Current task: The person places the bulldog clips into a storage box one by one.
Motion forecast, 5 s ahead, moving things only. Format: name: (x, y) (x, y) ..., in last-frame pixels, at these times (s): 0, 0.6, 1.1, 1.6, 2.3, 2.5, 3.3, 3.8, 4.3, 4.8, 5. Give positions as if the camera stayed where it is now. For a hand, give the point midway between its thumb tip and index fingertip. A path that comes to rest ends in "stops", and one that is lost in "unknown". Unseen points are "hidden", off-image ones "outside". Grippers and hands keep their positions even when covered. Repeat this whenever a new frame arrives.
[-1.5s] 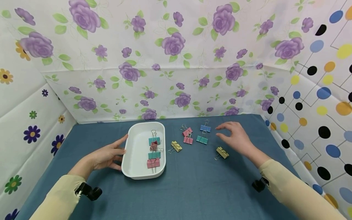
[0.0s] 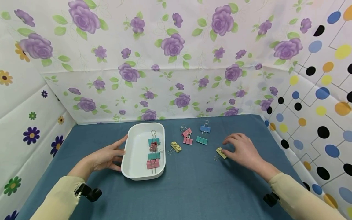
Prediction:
yellow bulldog clip: (222, 153) (222, 153) (222, 153) (221, 153) (220, 150) (220, 150) (221, 151) (220, 147) (218, 144) (217, 140) (216, 138)
right hand: (219, 148) (220, 151) (219, 152) (219, 153) (218, 151) (217, 150) (221, 146) (220, 142) (218, 139) (217, 136) (217, 134)

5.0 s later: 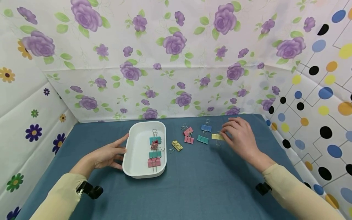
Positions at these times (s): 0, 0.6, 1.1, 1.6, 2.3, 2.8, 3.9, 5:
yellow bulldog clip: (217, 137) (212, 133) (207, 131) (196, 132) (183, 135) (173, 141) (149, 156) (139, 154)
right hand: (218, 133) (213, 129) (208, 127) (198, 127) (184, 130) (173, 136) (150, 149) (144, 144)

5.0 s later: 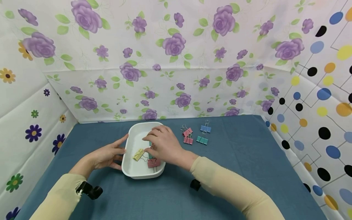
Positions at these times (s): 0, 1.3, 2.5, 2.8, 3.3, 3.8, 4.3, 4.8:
right hand: (143, 144) (166, 129) (192, 124) (199, 122) (205, 120) (206, 122) (205, 125) (205, 129)

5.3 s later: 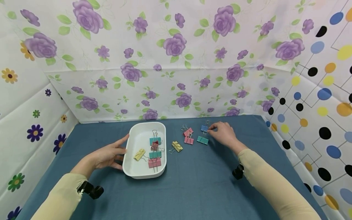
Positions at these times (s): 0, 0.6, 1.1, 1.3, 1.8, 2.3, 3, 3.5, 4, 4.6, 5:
teal bulldog clip: (203, 140) (203, 140) (203, 140) (203, 140) (203, 140) (203, 140) (205, 138) (207, 134) (206, 132) (205, 128) (201, 124)
right hand: (205, 131) (204, 131) (204, 132) (204, 132) (204, 132) (204, 133) (206, 130) (207, 128) (207, 125) (206, 120) (203, 118)

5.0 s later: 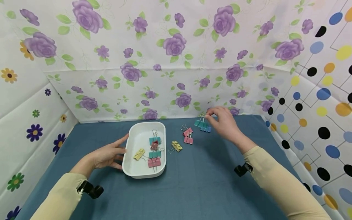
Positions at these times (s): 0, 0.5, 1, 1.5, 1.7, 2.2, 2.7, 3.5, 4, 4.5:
teal bulldog clip: (201, 124) (192, 126) (179, 131) (170, 134) (167, 135) (163, 138) (158, 143) (145, 156) (143, 165) (143, 165)
right hand: (203, 118) (194, 120) (181, 124) (172, 127) (169, 128) (164, 130) (159, 135) (145, 148) (143, 146) (149, 139)

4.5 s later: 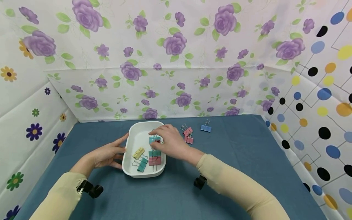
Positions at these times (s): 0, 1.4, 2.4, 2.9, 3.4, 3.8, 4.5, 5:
right hand: (149, 139) (184, 111) (206, 109) (209, 112) (209, 117) (208, 120) stops

